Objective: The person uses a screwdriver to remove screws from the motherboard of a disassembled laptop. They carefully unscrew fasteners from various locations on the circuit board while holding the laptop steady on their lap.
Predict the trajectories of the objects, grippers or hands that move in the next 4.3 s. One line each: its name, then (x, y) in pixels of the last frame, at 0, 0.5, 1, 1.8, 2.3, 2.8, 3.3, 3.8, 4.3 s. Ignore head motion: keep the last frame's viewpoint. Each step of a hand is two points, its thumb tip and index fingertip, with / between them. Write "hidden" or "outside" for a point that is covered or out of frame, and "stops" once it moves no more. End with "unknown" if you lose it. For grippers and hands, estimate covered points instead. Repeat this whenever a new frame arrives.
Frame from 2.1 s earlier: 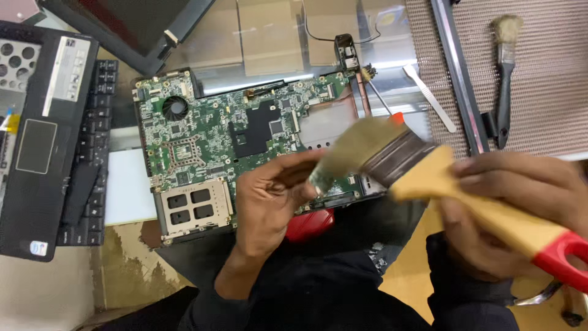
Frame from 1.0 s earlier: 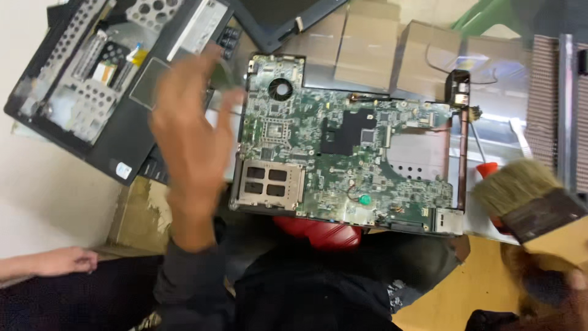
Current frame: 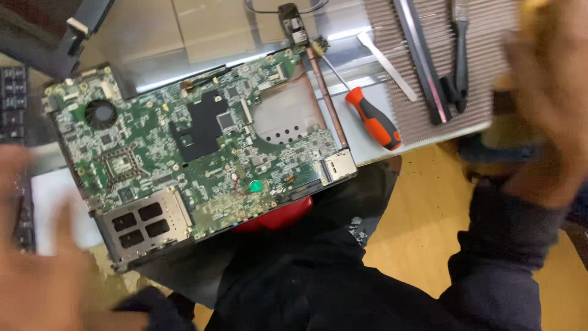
wide yellow paintbrush with red tip: (537, 14) (488, 39) (495, 52) stops
orange and black screwdriver: (356, 97) (356, 97) (356, 97) (405, 92) (391, 100) (387, 102) (383, 102) (445, 39) outside
left hand: (58, 201)/(22, 153) (291, 218)/(279, 182) (284, 208)/(271, 181) (252, 189)/(253, 172) (270, 167)/(274, 147) (315, 67)/(285, 41) (294, 71)/(287, 42) (302, 76)/(281, 28) (298, 82)/(283, 37)
right hand: (515, 45)/outside (480, 35)/outside (365, 131)/(372, 97) (408, 121)/(429, 127) (407, 122)/(412, 133) (403, 123)/(410, 139) (399, 123)/(408, 136) (494, 41)/(539, 19) outside

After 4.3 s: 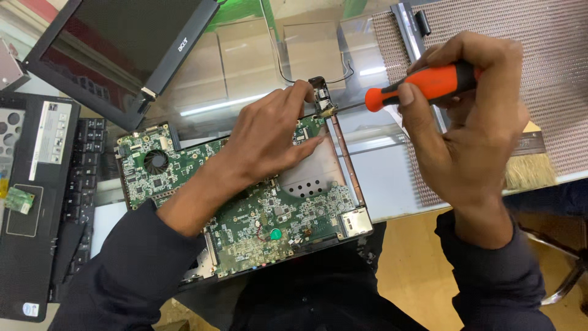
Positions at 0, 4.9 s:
left hand: (322, 142)/(311, 106) (154, 80)/(163, 75)

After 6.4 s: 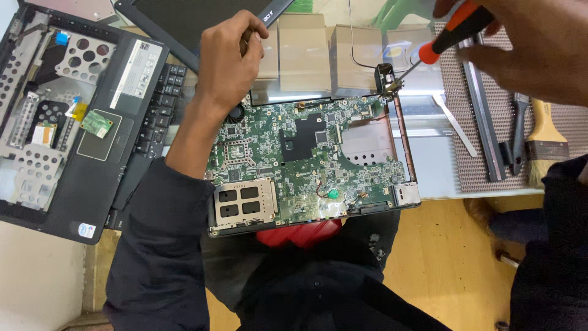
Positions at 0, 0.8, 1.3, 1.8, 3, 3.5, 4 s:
orange and black screwdriver: (429, 53) (429, 56) (433, 54) hidden (438, 52) (426, 43) (401, 46)
left hand: (259, 36)/(267, 39) (263, 40)/(270, 39) (262, 39)/(271, 42) (264, 40)/(272, 43) (267, 44)/(274, 47) (307, 91)/(315, 83) (313, 96)/(312, 107)

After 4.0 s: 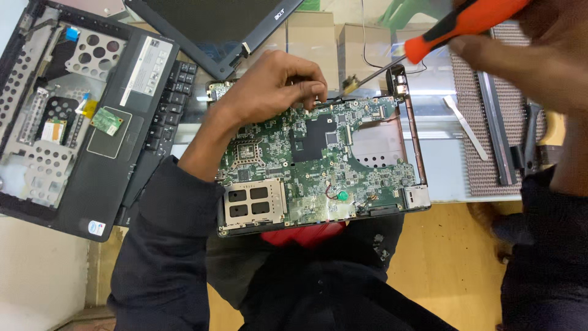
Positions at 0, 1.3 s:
orange and black screwdriver: (417, 50) (444, 63)
left hand: (326, 98)/(324, 110) (322, 92)/(321, 94)
right hand: (451, 45)/(461, 15) (475, 61)/(479, 29)

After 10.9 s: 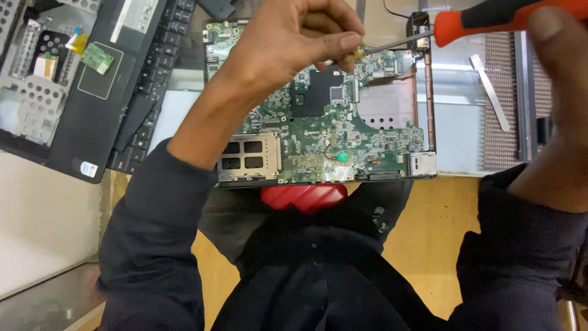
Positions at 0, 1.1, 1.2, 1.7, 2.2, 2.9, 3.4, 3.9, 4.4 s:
orange and black screwdriver: (449, 28) (464, 100) (471, 103) (477, 115) (505, 120) (477, 126) (483, 139) (469, 137) (461, 128)
left hand: (361, 47)/(359, 40) (194, 135)/(200, 115) (204, 140)/(206, 116) (257, 193)/(192, 123) (253, 187)/(215, 133) (259, 191)/(215, 134) (255, 187)/(216, 130) (296, 178)/(290, 145) (298, 180)/(294, 144)
right hand: (525, 22)/outside (506, 114)/(506, 106) (516, 118)/(505, 107) (498, 129)/(481, 115) (554, 148)/(541, 133) (516, 127)/(511, 122) (534, 158)/(523, 133) (513, 147)/(505, 133) (507, 129)/(502, 121)

